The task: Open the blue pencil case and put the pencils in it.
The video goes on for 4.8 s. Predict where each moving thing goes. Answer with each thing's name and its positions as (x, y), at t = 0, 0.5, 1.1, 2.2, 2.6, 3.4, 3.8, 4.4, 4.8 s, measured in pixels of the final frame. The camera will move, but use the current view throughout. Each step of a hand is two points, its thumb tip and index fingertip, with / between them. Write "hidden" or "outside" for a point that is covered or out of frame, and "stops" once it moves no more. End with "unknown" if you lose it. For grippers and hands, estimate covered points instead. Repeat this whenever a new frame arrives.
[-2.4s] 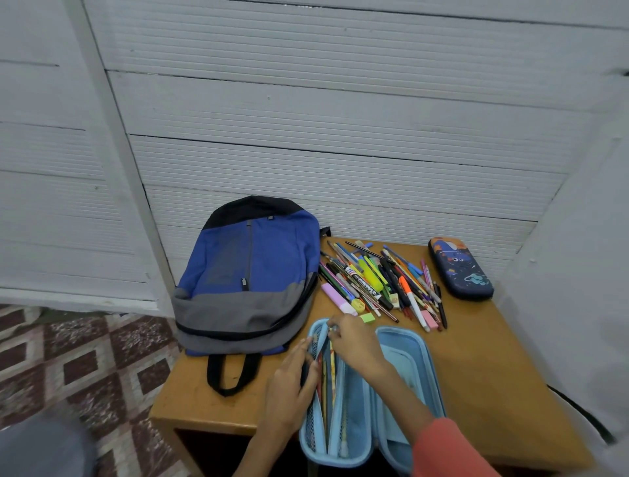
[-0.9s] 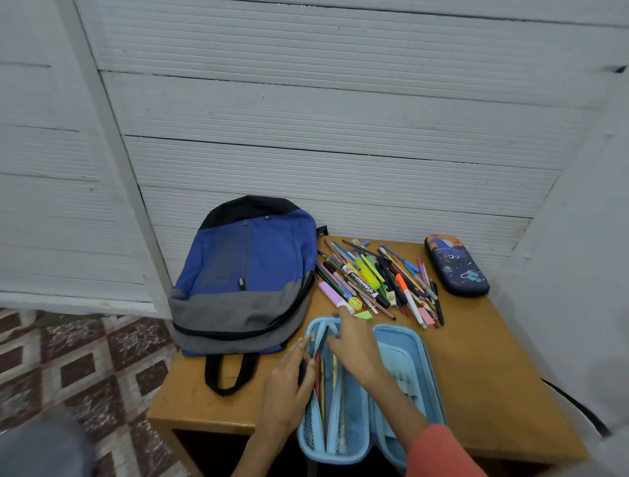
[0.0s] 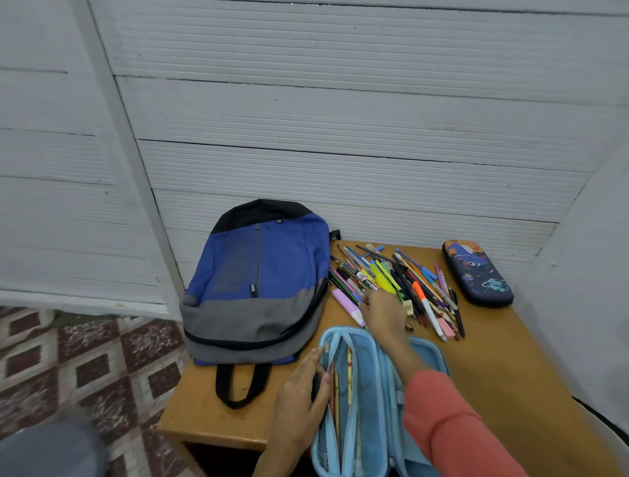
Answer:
green pencil: (352, 282) (348, 291) (350, 331) (337, 402) stops
black pencil: hidden hidden hidden hidden (351, 284) (377, 306) (349, 386) (344, 399) (344, 397)
left hand: (327, 370)/(323, 342) (328, 371)/(326, 352) (328, 373)/(322, 363) (327, 373)/(322, 359) (327, 371)/(322, 362) (327, 372)/(322, 347) (327, 372)/(323, 345) (328, 372)/(325, 353) (328, 371)/(325, 346)
right hand: (371, 302)/(366, 307) (364, 299)/(365, 303) (361, 282)/(360, 282) (359, 316)/(353, 315) (353, 307)/(362, 305) (407, 279)/(408, 274) (351, 345)/(352, 339) (343, 362)/(343, 358) (362, 335)/(360, 330)

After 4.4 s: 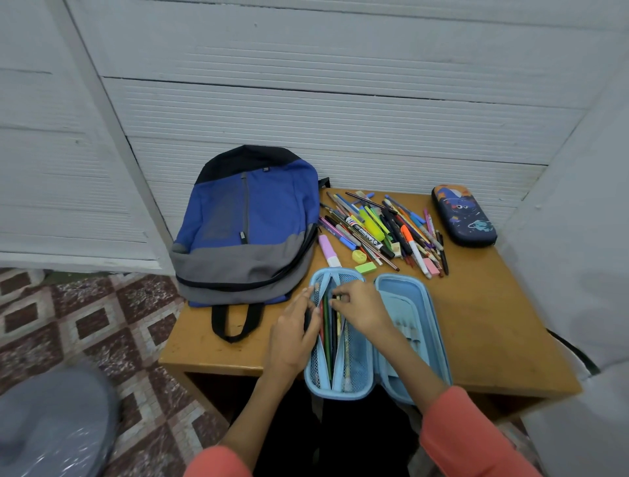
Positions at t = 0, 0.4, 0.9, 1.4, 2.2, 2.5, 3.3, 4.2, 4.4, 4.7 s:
white pencil: hidden hidden (362, 241) (373, 233) (335, 316) (332, 316) (331, 322) (329, 329) stops
left hand: (318, 307)/(315, 291) (318, 305)/(316, 285) (317, 306)/(317, 292) (318, 306)/(315, 287) (317, 307)/(314, 285) (318, 306)/(314, 283) (316, 306)/(313, 286) (319, 308)/(318, 311) (317, 307)/(316, 311) (317, 307)/(318, 306)
right hand: (333, 299)/(333, 296) (351, 274)/(349, 270) (379, 261)/(388, 269) (390, 226)/(392, 224) (336, 275)/(337, 271) (329, 287)/(332, 272) (328, 292)/(330, 279) (330, 305)/(327, 280) (327, 319)/(322, 282) (346, 278)/(344, 266)

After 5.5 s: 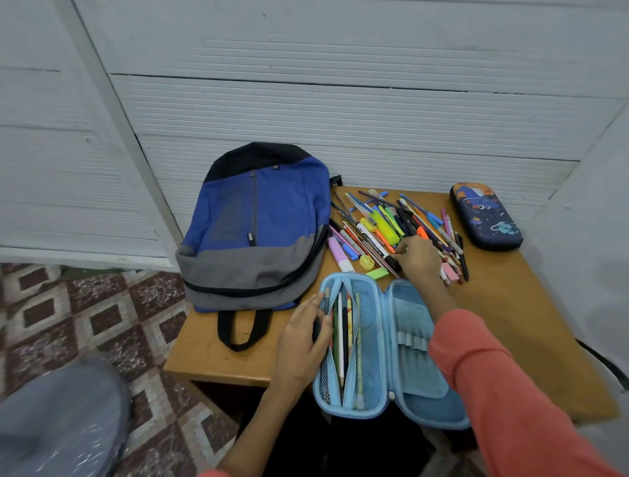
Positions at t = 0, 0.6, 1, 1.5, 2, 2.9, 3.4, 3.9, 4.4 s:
pink striped pencil: hidden hidden (376, 237) (384, 227) (341, 335) stops
green pencil: hidden hidden hidden hidden hidden hidden hidden (361, 248) (380, 228)
right hand: (393, 255)/(399, 256) (390, 243)/(382, 237) (387, 241)/(390, 246) (416, 190)/(416, 188) (339, 291)/(344, 291) (366, 256)/(360, 256) (395, 252)/(385, 253) (378, 259)/(385, 262) (390, 204)/(392, 198)

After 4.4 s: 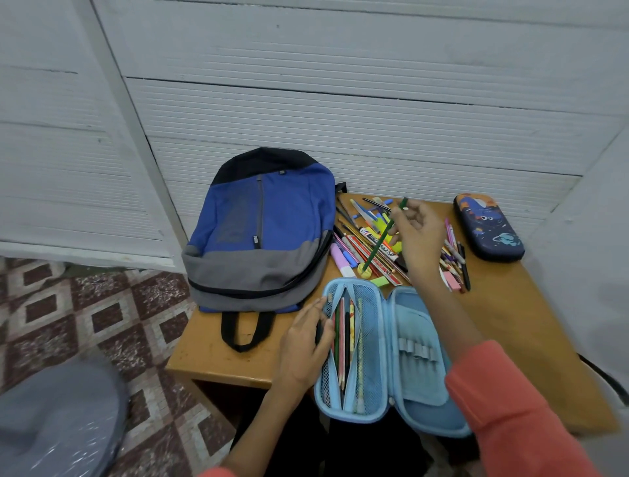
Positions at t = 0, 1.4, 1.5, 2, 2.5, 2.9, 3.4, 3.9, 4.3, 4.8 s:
green pencil: (384, 235) (346, 335) (346, 335) (346, 335) (346, 334) (346, 334) (346, 334) (346, 334) (346, 334) hidden
yellow and black pencil: hidden hidden hidden hidden hidden (371, 248) (387, 230) (352, 310) (345, 327) (348, 330)
left hand: (329, 318)/(324, 310) (332, 320)/(328, 308) (333, 320)/(330, 311) (337, 319)/(333, 312) (337, 319)/(333, 314) (335, 319)/(333, 316) (336, 320)/(335, 315) (335, 321)/(334, 315) (336, 321)/(335, 313) (345, 333)/(349, 305)
right hand: (395, 211)/(397, 205) (341, 324)/(348, 310) (342, 325)/(348, 310) (341, 324)/(349, 310) (384, 271)/(380, 274) (398, 266)/(398, 271) (407, 212)/(409, 210) (354, 262)/(352, 263) (340, 291)/(352, 296) (357, 307)/(351, 291)

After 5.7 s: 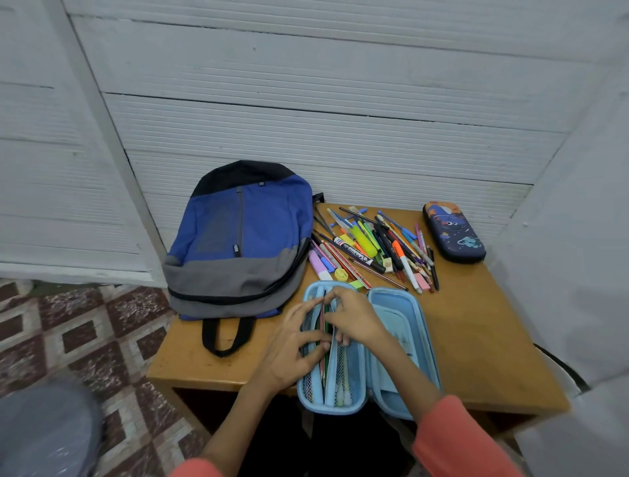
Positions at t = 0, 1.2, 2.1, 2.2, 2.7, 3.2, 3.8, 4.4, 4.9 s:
bunch of red pencils: hidden (394, 243) (397, 245) (400, 248) (405, 248) (360, 236) (329, 309) (330, 304) (326, 326)
left hand: (330, 342)/(334, 340) (314, 331)/(320, 324) stops
right hand: (331, 313)/(325, 304) (402, 277)/(406, 270) (404, 274)/(412, 266) (408, 270)/(416, 264) (413, 248)/(417, 243) (384, 211)/(386, 202) (332, 273)/(328, 273) (332, 261)/(326, 265) (327, 291)/(322, 275)

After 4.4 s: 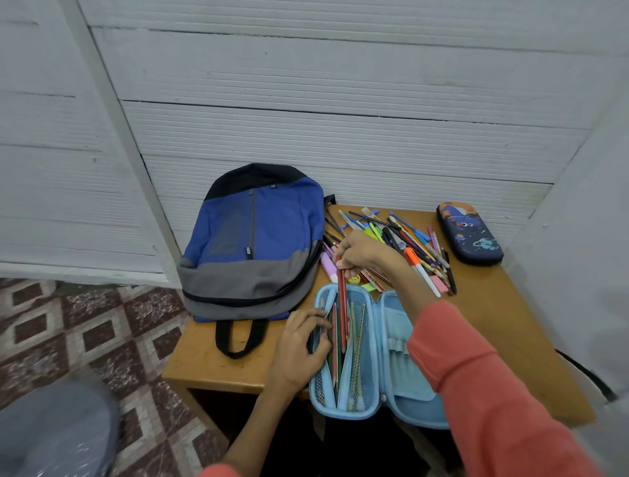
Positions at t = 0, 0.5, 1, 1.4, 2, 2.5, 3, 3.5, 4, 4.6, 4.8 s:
bunch of red pencils: (342, 307) (339, 329) (341, 327) (340, 339) (337, 347) stops
left hand: (326, 336)/(331, 329) (326, 336)/(331, 329) (330, 335)/(337, 323) (333, 339)/(344, 326) (343, 342)/(350, 339) (324, 339)/(328, 328) (325, 332)/(328, 328) (324, 330)/(328, 327) stops
right hand: (344, 264)/(338, 268) (339, 293)/(334, 277) (338, 293)/(339, 284) (348, 298)/(345, 298) (346, 326)/(340, 309) (348, 310)/(341, 311) (350, 298)/(348, 302) (405, 267)/(394, 267) (391, 270)/(399, 268) (393, 264)/(395, 269) (386, 270)/(394, 274)

